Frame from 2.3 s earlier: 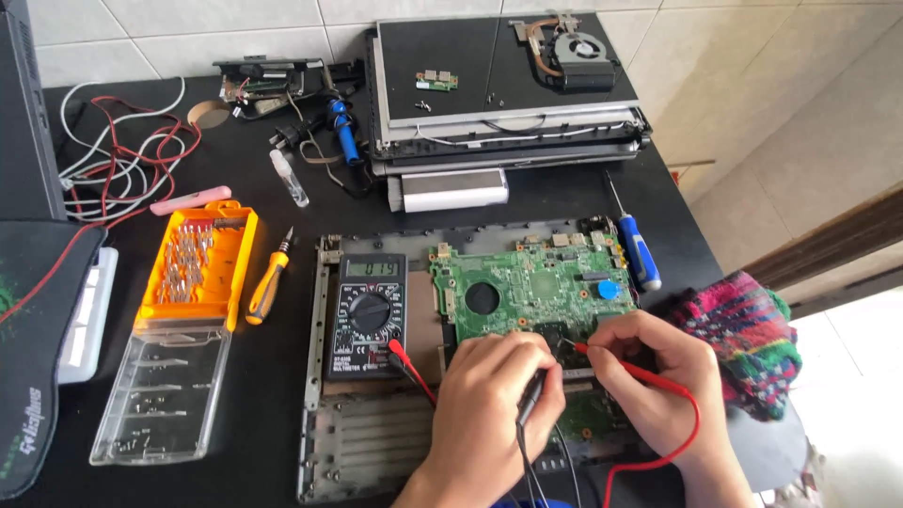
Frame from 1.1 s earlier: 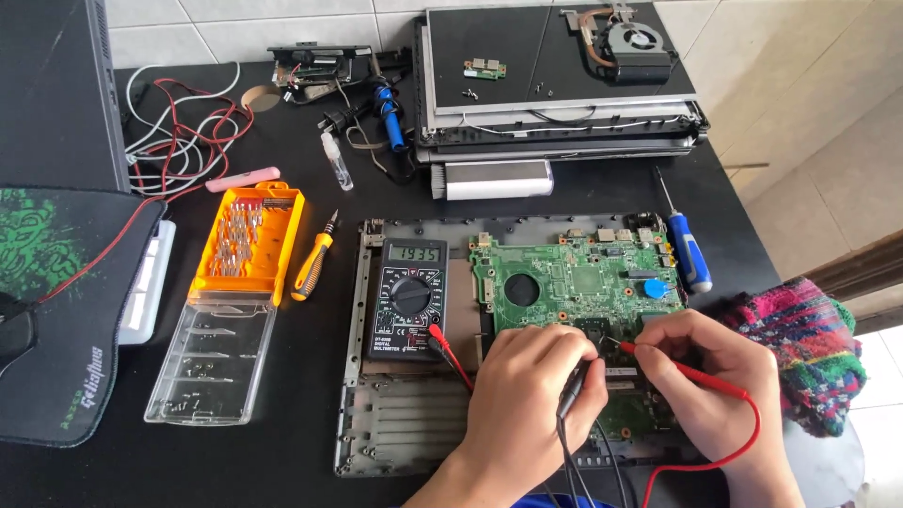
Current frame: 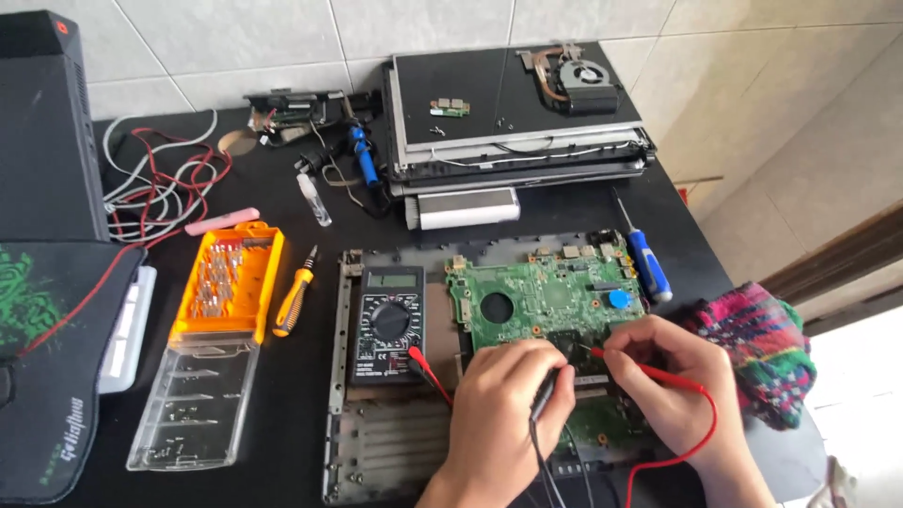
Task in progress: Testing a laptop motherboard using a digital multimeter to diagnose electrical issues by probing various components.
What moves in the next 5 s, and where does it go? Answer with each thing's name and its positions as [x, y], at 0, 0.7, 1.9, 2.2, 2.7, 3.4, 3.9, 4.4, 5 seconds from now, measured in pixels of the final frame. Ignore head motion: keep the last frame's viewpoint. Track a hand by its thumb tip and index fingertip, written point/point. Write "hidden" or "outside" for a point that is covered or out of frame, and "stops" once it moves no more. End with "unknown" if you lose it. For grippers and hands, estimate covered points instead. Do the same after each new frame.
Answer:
left hand: [568, 371]/[564, 367] [569, 372]/[565, 369] [569, 372]/[565, 376] [570, 373]/[566, 378] [571, 376]/[566, 378] [572, 376]/[567, 379] [579, 373]/[567, 376] [586, 374]/[565, 372] [594, 384]/[576, 374]

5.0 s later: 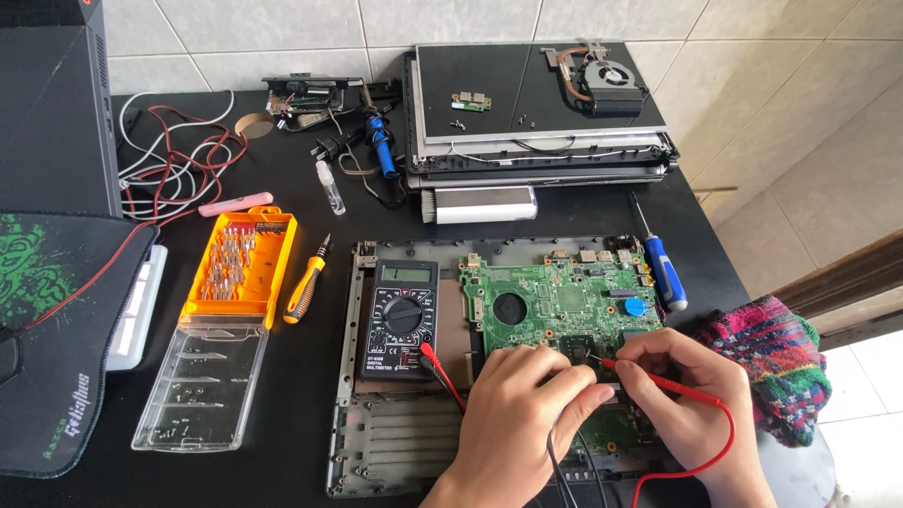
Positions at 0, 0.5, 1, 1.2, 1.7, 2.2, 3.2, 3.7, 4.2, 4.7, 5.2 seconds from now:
red multimeter probe: [655, 381] [661, 380] [655, 375] [655, 377] [652, 375] [594, 310] [546, 320] [555, 330] [557, 329] [549, 327] [538, 310]
black multimeter probe: [563, 408] [564, 407] [563, 401] [564, 401] [565, 407] [553, 316] [510, 315] [518, 329] [525, 340] [516, 349] [522, 337]
left hand: [608, 392]/[589, 381] [585, 381]/[590, 367] [580, 383]/[582, 379] [580, 383]/[583, 381] [584, 380]/[587, 375] [525, 347]/[556, 281] [556, 353]/[528, 315] [555, 353]/[522, 322] [553, 368]/[530, 342] [551, 386]/[543, 359] [521, 376]/[537, 339]
right hand: [624, 366]/[622, 370] [628, 361]/[625, 367] [621, 362]/[622, 364] [621, 362]/[623, 366] [615, 363]/[629, 368] [609, 323]/[579, 278] unknown

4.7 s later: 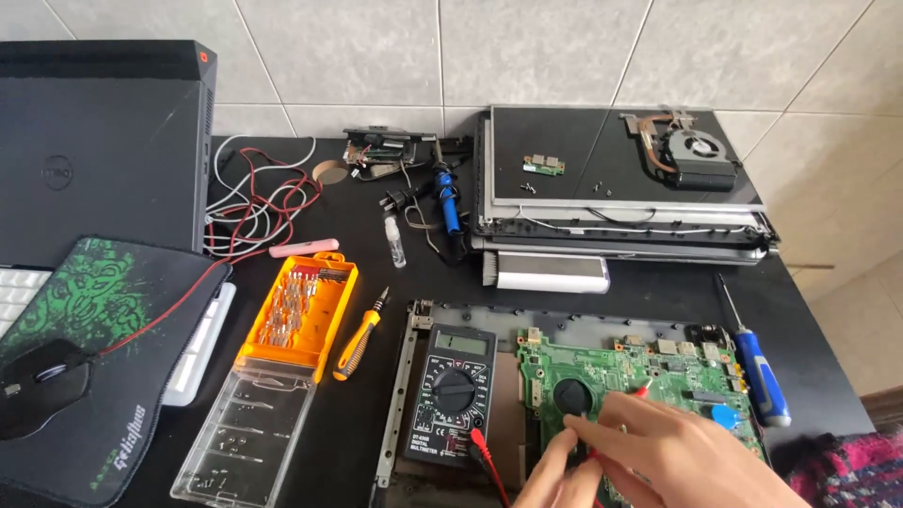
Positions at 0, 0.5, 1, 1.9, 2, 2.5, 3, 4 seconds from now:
red multimeter probe: [618, 421] [619, 419] [607, 423] [562, 428] [532, 413] [454, 388] [463, 383] [468, 382]
black multimeter probe: [577, 440] [597, 449] [579, 442] [546, 430] [515, 409] [438, 387] [451, 382] [458, 382]
green laptop motherboard: [642, 421] [642, 421] [642, 421] [642, 421] [642, 421] [644, 414] [645, 413] [667, 396]
left hand: [617, 495]/[608, 456] [596, 503]/[617, 455] outside [580, 503]/[594, 466] [543, 487]/[568, 455] [452, 469]/[481, 402] [468, 435]/[486, 398] [452, 429]/[488, 389]
right hand: [605, 457]/[565, 421] [608, 454]/[593, 425] [600, 488]/[585, 458] [581, 504]/[559, 439] [574, 499]/[559, 423] [528, 458]/[554, 366] [536, 433]/[547, 342] [592, 423]/[583, 337]

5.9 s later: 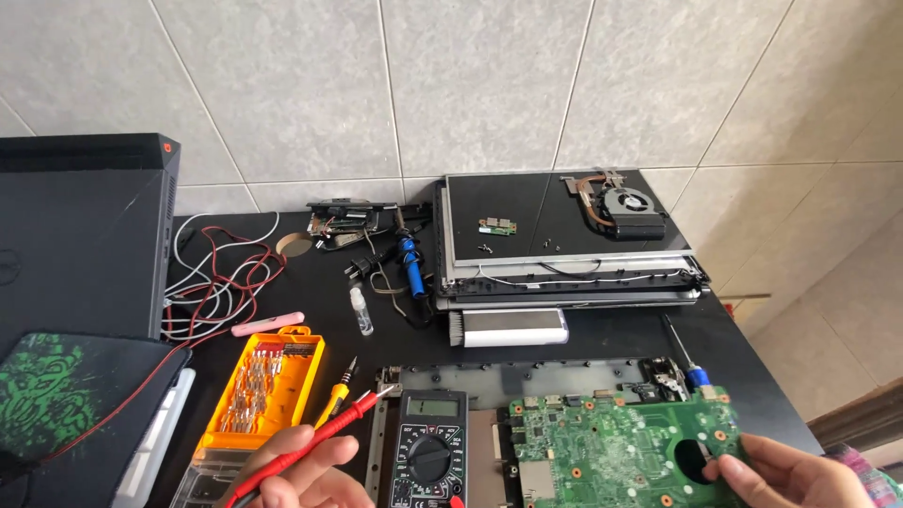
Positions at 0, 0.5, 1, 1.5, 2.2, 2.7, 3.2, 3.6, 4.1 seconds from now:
red multimeter probe: hidden [334, 445] [344, 455] outside outside outside outside stops
black multimeter probe: hidden [329, 447] hidden hidden outside outside stops
green laptop motherboard: [628, 466] [616, 469] [608, 474] outside stops
right hand: [724, 460]/[745, 445] [695, 457]/[720, 450] [685, 462]/[715, 455] outside/[599, 491] outside outside outside stops

